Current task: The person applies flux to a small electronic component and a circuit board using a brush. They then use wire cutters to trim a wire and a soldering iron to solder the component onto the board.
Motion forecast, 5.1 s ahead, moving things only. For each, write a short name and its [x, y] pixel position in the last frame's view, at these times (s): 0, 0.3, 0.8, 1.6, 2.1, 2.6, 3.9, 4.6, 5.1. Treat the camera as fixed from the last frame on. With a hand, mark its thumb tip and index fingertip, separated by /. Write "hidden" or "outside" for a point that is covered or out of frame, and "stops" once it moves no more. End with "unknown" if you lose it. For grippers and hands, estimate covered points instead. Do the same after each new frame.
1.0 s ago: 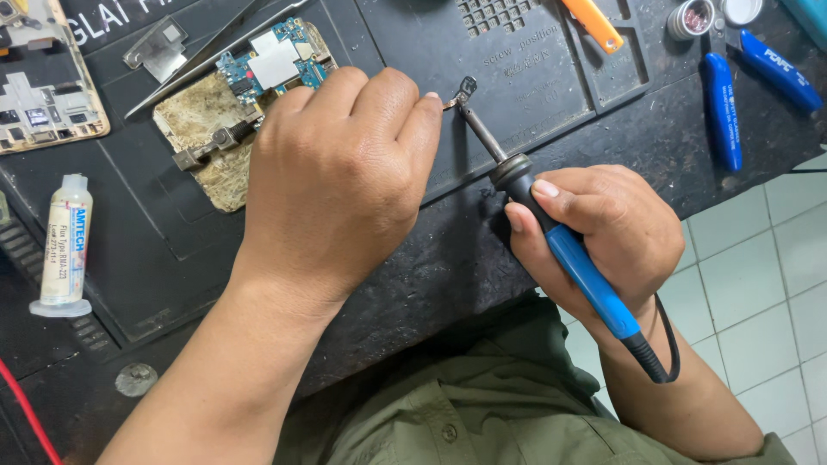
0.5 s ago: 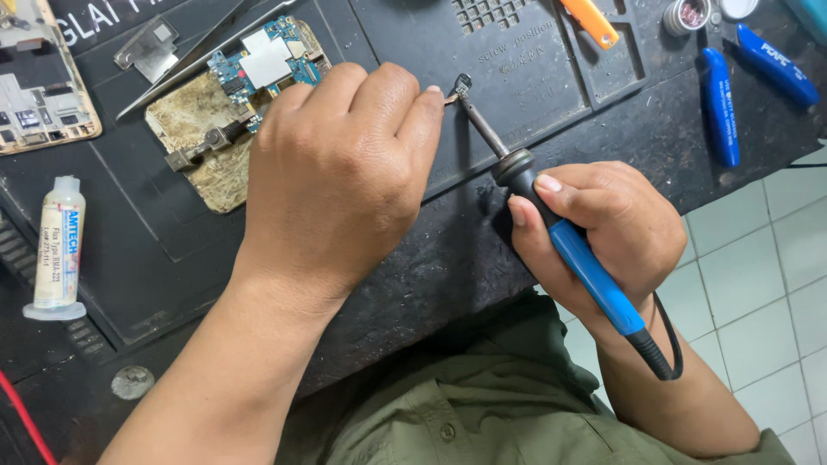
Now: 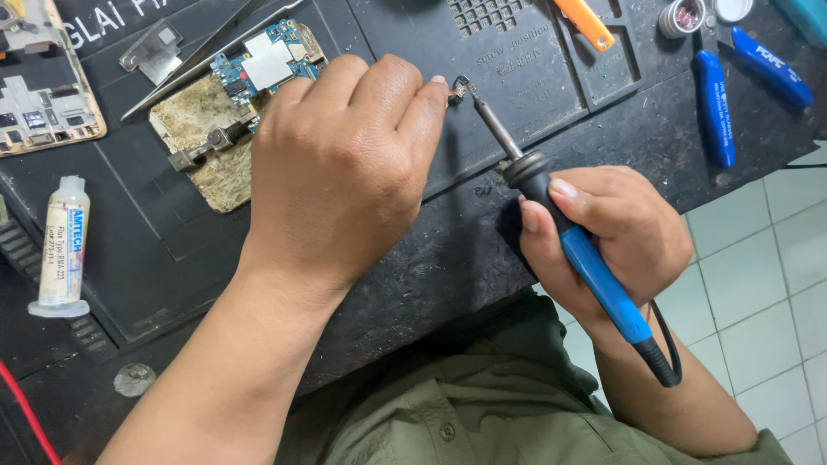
blue and black soldering iron: [571, 234] [555, 224] [559, 223] [557, 224] [550, 222] [560, 226] [556, 226] [563, 226] [549, 219]
left hand: [430, 75]/[418, 114] [430, 79]/[419, 115] [426, 78]/[412, 124] [438, 75]/[424, 99] [426, 75]/[412, 103] [424, 72]/[408, 108] [406, 83]/[401, 132] [427, 73]/[419, 102] [412, 68]/[405, 100]
right hand: [535, 197]/[556, 190] [517, 190]/[542, 194] [521, 187]/[543, 191] [523, 186]/[543, 191] [514, 188]/[535, 186] [528, 189]/[551, 188] [521, 191]/[544, 190] [531, 192]/[555, 193] [513, 189]/[538, 189]

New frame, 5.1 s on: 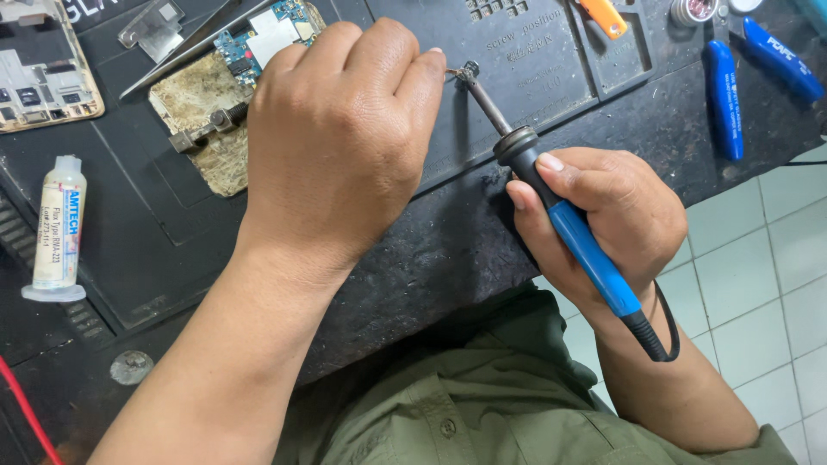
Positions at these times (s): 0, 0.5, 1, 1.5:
blue and black soldering iron: [558, 208] [557, 204] [566, 206] [569, 221]
left hand: [423, 49]/[414, 83] [417, 53]/[401, 111] stops

